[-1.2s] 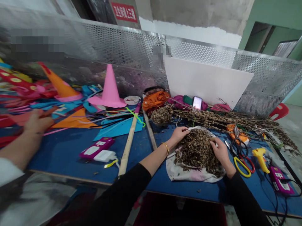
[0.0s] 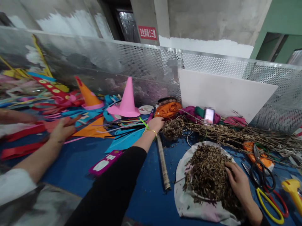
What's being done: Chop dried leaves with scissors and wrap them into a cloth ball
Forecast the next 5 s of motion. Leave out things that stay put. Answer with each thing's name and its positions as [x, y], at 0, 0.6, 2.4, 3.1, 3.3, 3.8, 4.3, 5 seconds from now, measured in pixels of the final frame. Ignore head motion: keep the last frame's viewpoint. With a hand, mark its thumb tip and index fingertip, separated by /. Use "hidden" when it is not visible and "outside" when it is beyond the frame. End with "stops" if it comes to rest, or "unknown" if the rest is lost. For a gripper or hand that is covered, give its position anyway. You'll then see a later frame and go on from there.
dark red cloth: hidden hidden [213, 182] [208, 205] [192, 209] outside outside outside
left hand: [164, 121]/[164, 121] [163, 118]/[162, 119] [206, 142]/[206, 146] [192, 179]/[200, 178] [182, 175]/[197, 177] [184, 203]/[190, 196] outside/[208, 202] outside
right hand: [227, 169]/[224, 165] [225, 171]/[223, 166] [238, 187]/[230, 169] [244, 192]/[236, 192] [232, 198]/[230, 182] [223, 218]/[222, 197] outside/[214, 222] outside

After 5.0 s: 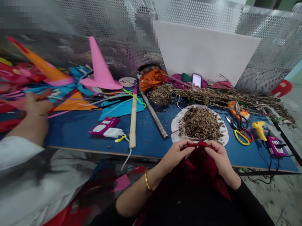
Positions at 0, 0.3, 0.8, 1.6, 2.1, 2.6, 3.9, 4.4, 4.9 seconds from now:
dark red cloth: [198, 162] [197, 164] [198, 164] [190, 160] [193, 158] [192, 158] [181, 166] [191, 165] [190, 158]
scissors with yellow and red handles: [240, 133] [240, 133] [240, 133] [240, 133] [240, 133] [237, 129] [237, 137] [244, 148] [244, 148]
black-handled scissors: [239, 118] [239, 118] [239, 118] [238, 114] [236, 114] [235, 111] stops
left hand: [196, 147]/[195, 150] [198, 148]/[195, 154] [197, 146]/[193, 154] [195, 142]/[194, 147] [199, 140]/[198, 145] [196, 140]/[196, 145] [179, 144]/[171, 147] [186, 141]/[189, 140] [173, 136]/[179, 129]
right hand: [205, 148]/[203, 148] [200, 151]/[200, 140] [203, 146]/[203, 154] [239, 121]/[244, 116] [234, 118]/[237, 114] [239, 126]/[240, 126] [240, 141]/[243, 136] [196, 154]/[197, 150] [204, 132]/[202, 131]

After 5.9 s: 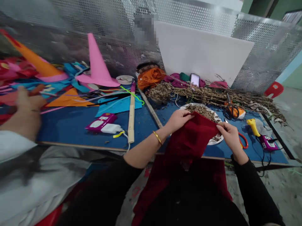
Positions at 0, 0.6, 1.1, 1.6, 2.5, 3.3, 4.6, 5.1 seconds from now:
dark red cloth: [193, 138] [192, 137] [192, 139] [191, 143] [191, 141] [194, 145] stops
scissors with yellow and red handles: [242, 140] [232, 135] [240, 137] [229, 145] [222, 152] [221, 153] [220, 157] [219, 157]
left hand: [195, 116]/[195, 119] [196, 124]/[195, 122] [194, 123]/[194, 122] [197, 138]/[196, 132] [193, 126]/[192, 129] [201, 142]/[199, 138] [204, 143]/[201, 132] [203, 144]/[201, 133]
right hand: [217, 126]/[215, 127] [239, 142]/[238, 136] [237, 142]/[239, 132] [223, 155]/[219, 138] [214, 167]/[215, 146] [214, 163]/[213, 151] [212, 170]/[212, 154] [211, 165]/[210, 156]

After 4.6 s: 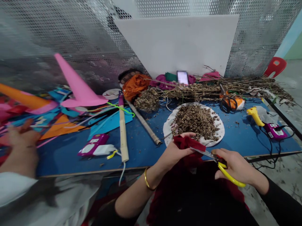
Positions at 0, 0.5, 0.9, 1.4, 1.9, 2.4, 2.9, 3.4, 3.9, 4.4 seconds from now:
dark red cloth: [190, 154] [189, 155] [188, 155] [192, 159] [189, 157] [190, 160] [191, 160] [189, 159] [191, 162] [191, 161]
left hand: [198, 150]/[195, 136] [197, 151]/[196, 136] [193, 148]/[193, 143] [199, 153]/[198, 149] [193, 149]/[196, 144] [196, 152]/[198, 147] [196, 151]/[199, 146] [191, 147]/[194, 143] [197, 152]/[200, 149] [194, 148]/[197, 147]
right hand: [212, 178]/[212, 157] [211, 171]/[211, 160] [214, 173]/[213, 157] [210, 176]/[212, 158] [214, 169]/[214, 158] [211, 179]/[210, 156] [211, 171]/[211, 159] [213, 169]/[212, 157] [209, 172]/[209, 156] [208, 173]/[209, 156]

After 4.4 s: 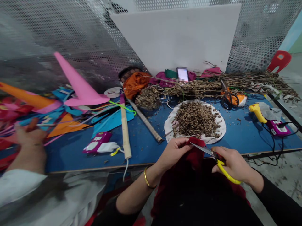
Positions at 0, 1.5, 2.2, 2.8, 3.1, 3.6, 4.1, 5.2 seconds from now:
dark red cloth: [193, 158] [192, 160] [190, 167] [191, 168] [187, 157] [191, 153] [182, 154] [180, 156]
scissors with yellow and red handles: [218, 159] [214, 162] [215, 163] [214, 163] [232, 135] [241, 127] stops
small dark red cloth scrap: hidden hidden hidden hidden hidden hidden [213, 127] [253, 97]
left hand: [196, 145]/[198, 144] [198, 149]/[199, 150] [199, 157]/[198, 156] [198, 159]/[199, 158] [192, 141]/[191, 142] [203, 138]/[204, 138] [181, 139]/[184, 137] [179, 142]/[182, 143]
right hand: [210, 170]/[210, 153] [206, 168]/[208, 158] [222, 166]/[203, 170] [216, 165]/[204, 171] [231, 135]/[234, 125] [210, 137]/[204, 131] [220, 130]/[217, 129] [256, 93]/[260, 93]

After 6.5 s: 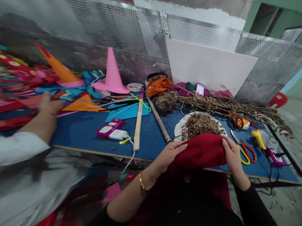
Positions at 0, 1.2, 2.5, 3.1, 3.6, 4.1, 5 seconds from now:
dark red cloth: [201, 154] [200, 164] [196, 159] [197, 103] [185, 97] [188, 105] [190, 105]
left hand: [190, 146]/[194, 144] [183, 146]/[185, 146] [150, 134]/[149, 133] [164, 84]/[165, 88] [168, 78]/[164, 77] [179, 98]/[179, 97] [185, 98]/[187, 99]
right hand: [223, 140]/[220, 137] [222, 153]/[220, 154] [253, 144]/[249, 140] [233, 94]/[231, 94] [206, 107]/[202, 106] [204, 111]/[201, 111] [224, 138]/[222, 136]

